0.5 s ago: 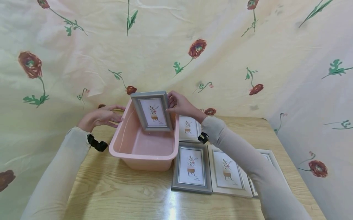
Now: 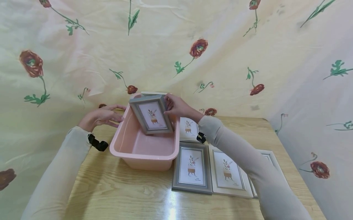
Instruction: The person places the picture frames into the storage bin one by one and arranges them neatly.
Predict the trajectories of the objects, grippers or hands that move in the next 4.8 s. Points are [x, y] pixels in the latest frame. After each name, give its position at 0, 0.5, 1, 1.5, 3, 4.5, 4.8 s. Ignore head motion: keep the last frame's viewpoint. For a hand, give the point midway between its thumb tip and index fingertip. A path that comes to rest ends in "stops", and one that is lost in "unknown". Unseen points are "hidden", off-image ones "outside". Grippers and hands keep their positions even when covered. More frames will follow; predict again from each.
right hand: [170, 108] [168, 104] [170, 100] [174, 102] [181, 96] [207, 119] [206, 121]

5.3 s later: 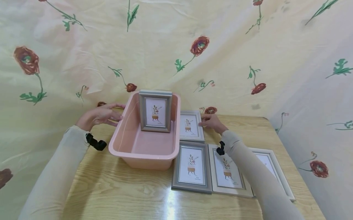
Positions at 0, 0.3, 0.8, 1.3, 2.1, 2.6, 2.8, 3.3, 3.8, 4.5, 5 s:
white picture frame: [189, 126] [189, 126] [188, 125] [190, 124] [189, 122] [190, 121] [191, 121] [193, 120] [195, 116] [201, 108] [205, 97]
right hand: [205, 121] [205, 121] [205, 120] [207, 118] [205, 112] [208, 112] [209, 111] [212, 111] [214, 108] [221, 102] [229, 91]

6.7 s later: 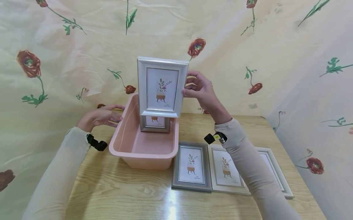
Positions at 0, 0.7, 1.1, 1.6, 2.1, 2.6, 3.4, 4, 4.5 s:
white picture frame: [162, 89] [156, 95] [154, 98] [154, 100] [152, 103] [150, 111] [150, 117] [150, 119] [153, 120]
right hand: [188, 83] [181, 89] [179, 92] [178, 93] [176, 96] [169, 102] [166, 109] [166, 108] [168, 104]

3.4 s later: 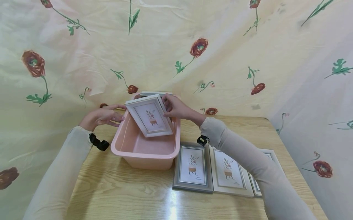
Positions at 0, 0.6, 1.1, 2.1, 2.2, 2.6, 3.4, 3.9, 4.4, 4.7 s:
right hand: [168, 109] [168, 108] [170, 104] [173, 103] [173, 103] [173, 103] stops

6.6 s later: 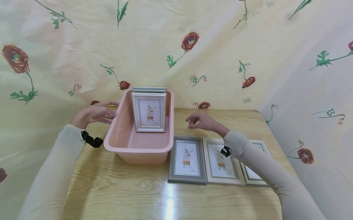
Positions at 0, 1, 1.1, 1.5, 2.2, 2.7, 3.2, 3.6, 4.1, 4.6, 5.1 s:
gray picture frame: [187, 159] [187, 159] [187, 159] [186, 159] [186, 150] [186, 145] [186, 142] [187, 139] [189, 131] [192, 124] [193, 114]
right hand: [193, 124] [197, 142] [197, 142] [196, 140] [197, 133] [197, 126] [200, 121] [202, 118] [206, 110] [209, 103] [213, 94]

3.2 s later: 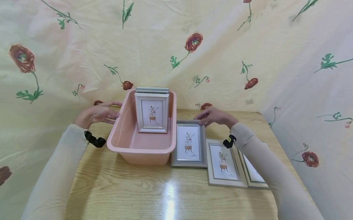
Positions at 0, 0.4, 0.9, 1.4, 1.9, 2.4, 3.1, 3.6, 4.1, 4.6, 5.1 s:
gray picture frame: [189, 143] [189, 140] [192, 132] [194, 125] [196, 115] [199, 104] [203, 88] [196, 83] [178, 85] [162, 91] [154, 95]
right hand: [203, 122] [205, 119] [209, 111] [212, 103] [216, 95] [222, 84] [230, 68] [226, 61] [207, 62] [188, 67] [178, 70]

